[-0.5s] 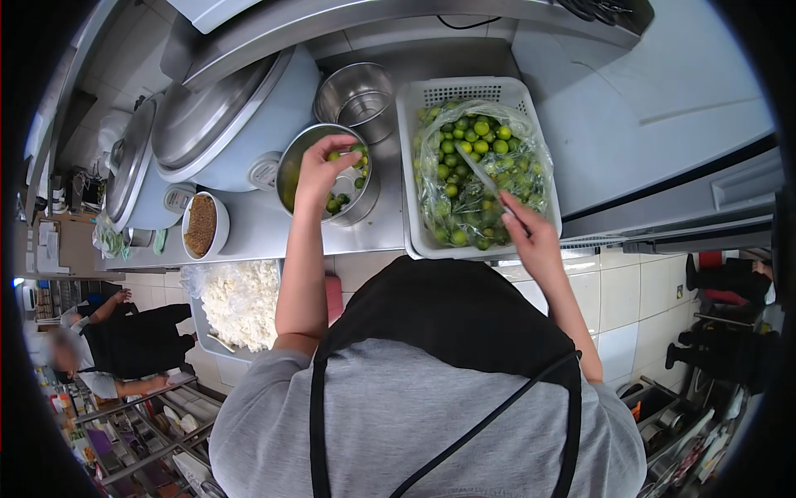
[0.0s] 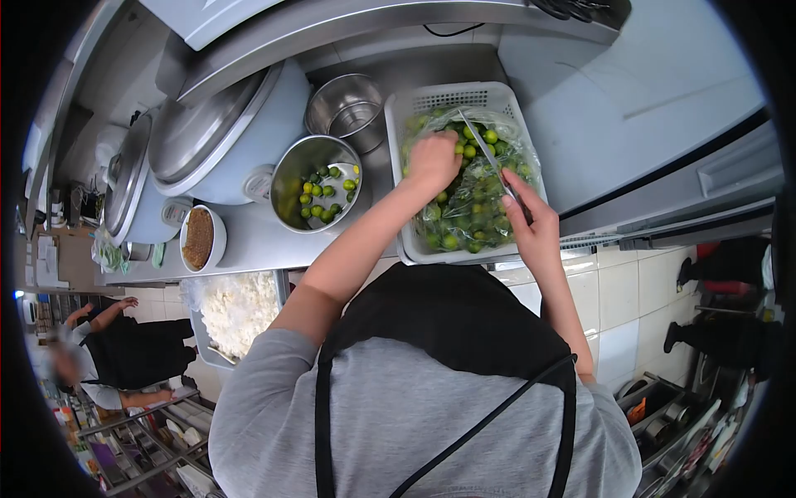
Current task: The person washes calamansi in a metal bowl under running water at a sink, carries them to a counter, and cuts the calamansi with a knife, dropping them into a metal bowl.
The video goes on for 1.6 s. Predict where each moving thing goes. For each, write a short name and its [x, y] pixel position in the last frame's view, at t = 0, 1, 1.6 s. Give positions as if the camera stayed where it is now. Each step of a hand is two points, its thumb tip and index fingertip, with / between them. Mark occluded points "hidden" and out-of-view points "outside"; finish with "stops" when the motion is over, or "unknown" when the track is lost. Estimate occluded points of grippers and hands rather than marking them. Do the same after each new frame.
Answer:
small kitchen knife: [493, 163] [465, 172] [452, 182]
green calamansi: hidden [435, 143] [403, 142]
left hand: [453, 157]/[449, 144] [438, 154]/[431, 136] [386, 145]/[395, 136]
right hand: [508, 199]/[509, 174] [487, 210]/[482, 186] [472, 212]/[468, 188]

